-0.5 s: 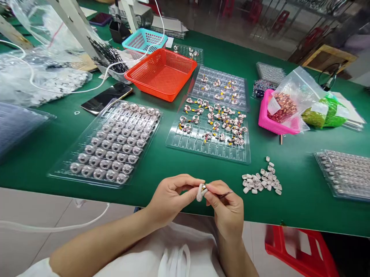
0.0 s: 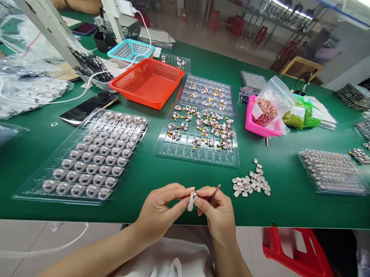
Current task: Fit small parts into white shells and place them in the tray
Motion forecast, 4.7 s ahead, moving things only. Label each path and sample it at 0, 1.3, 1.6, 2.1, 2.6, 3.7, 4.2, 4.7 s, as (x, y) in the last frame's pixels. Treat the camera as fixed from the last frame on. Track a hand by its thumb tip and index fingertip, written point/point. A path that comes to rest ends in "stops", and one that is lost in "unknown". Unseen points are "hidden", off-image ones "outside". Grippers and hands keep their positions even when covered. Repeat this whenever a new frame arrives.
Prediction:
white earbud shell: (192, 201) (198, 204) (198, 208) (193, 213) (193, 217) (204, 222) (194, 203) (190, 214)
metal tweezers: (214, 195) (214, 194) (212, 200) (210, 211) (205, 210) (225, 214) hidden hidden
left hand: (191, 199)/(199, 194) (191, 203)/(208, 195) (191, 206)/(204, 200) (189, 209)/(200, 202) (197, 213)/(193, 198) (205, 243)/(208, 199) (190, 206)/(192, 205) (196, 209)/(190, 210)
right hand: (195, 200)/(197, 195) (199, 201)/(195, 195) (197, 204)/(194, 203) (196, 209)/(193, 206) (194, 216)/(187, 206) (197, 219)/(194, 223) (196, 205)/(192, 201) (192, 213)/(187, 198)

